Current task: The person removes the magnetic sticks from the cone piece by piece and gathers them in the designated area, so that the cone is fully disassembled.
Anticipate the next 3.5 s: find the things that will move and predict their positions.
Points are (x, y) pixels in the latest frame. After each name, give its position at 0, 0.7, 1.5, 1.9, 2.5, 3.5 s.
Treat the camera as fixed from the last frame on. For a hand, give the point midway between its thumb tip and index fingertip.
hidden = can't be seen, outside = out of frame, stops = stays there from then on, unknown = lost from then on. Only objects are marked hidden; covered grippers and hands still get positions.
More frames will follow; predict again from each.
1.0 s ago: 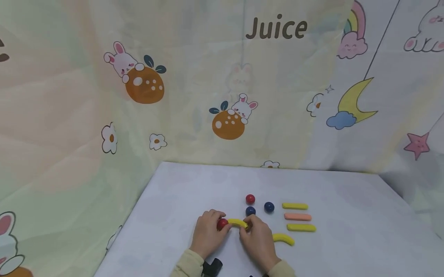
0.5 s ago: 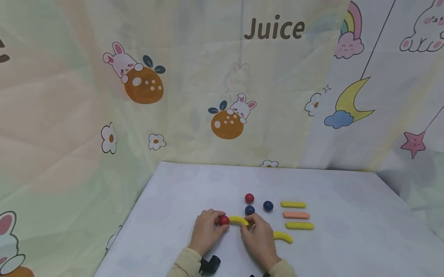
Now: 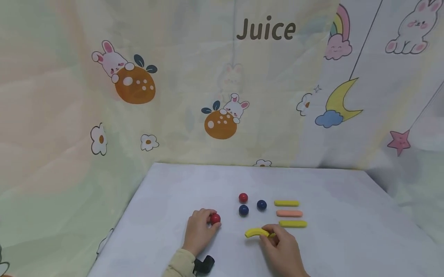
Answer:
yellow curved magnetic stick: (257, 232) (277, 243) stops
red magnetic ball: (215, 219) (218, 219) (235, 229) (237, 224) (257, 212) (254, 214)
left hand: (220, 220) (220, 219) (230, 226) (227, 222) stops
right hand: (263, 234) (284, 246) (241, 232) (236, 225) (257, 213) (232, 229)

